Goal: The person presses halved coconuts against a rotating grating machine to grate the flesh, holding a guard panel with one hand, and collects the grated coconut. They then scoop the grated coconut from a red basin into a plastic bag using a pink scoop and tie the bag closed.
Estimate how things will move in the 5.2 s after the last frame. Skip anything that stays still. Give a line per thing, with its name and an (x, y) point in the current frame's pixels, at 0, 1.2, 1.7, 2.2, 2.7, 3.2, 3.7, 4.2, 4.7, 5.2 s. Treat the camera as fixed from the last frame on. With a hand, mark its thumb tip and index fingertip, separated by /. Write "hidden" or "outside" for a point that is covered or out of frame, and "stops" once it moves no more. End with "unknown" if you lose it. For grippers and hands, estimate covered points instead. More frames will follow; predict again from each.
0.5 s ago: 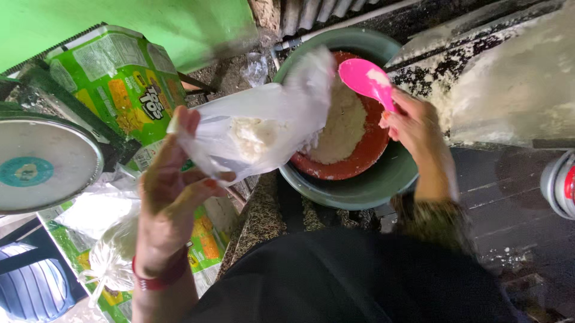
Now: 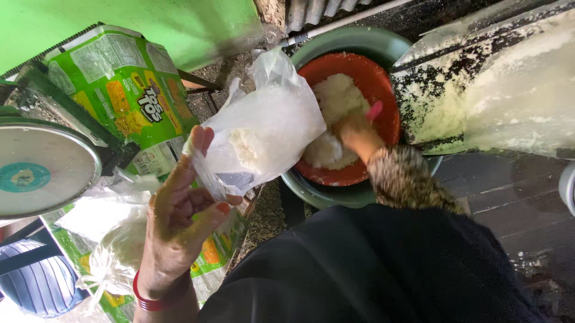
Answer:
pink plastic scoop: (359, 122) (336, 121) (390, 115) (384, 143) (380, 125) (360, 91) (356, 149) (396, 121) (359, 78) (364, 123)
clear plastic bag of grated coconut: (261, 130) (285, 133) (274, 135) (285, 138) (285, 136) (279, 134) (277, 139) (282, 136) (267, 135) (274, 137)
left hand: (222, 206)/(195, 137) (276, 211)/(245, 120) (231, 206)/(202, 132) (259, 211)/(237, 135) (316, 200)/(288, 114) (242, 199)/(216, 125) (240, 209)/(219, 137) (295, 200)/(273, 127) (229, 193)/(206, 116) (249, 208)/(227, 140)
right hand: (330, 123)/(332, 122) (365, 127)/(349, 114) (355, 117)/(357, 120) (390, 141)/(396, 145) (324, 141)/(318, 123) (371, 107)/(370, 104) (351, 145)/(352, 144) (401, 125)/(402, 123) (383, 107)/(374, 92) (334, 131)/(330, 129)

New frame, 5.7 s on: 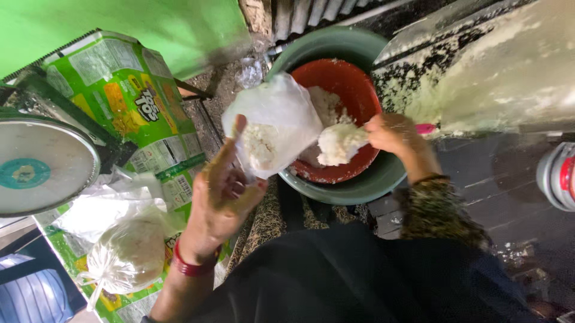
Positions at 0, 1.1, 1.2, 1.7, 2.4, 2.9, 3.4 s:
pink plastic scoop: (364, 137) (347, 110) (347, 140) (369, 140) (339, 107) (303, 104) (332, 91)
left hand: (259, 185)/(236, 120) (235, 200)/(208, 141) (237, 200)/(211, 140) (266, 189)/(242, 125) (259, 207)/(237, 145) (272, 204)/(248, 141) (259, 197)/(239, 128)
right hand: (373, 134)/(374, 138) (351, 117)/(349, 116) (338, 141)/(336, 139) (374, 147)/(375, 150) (347, 131)/(340, 117) (309, 126)/(309, 121) (335, 127)/(340, 116)

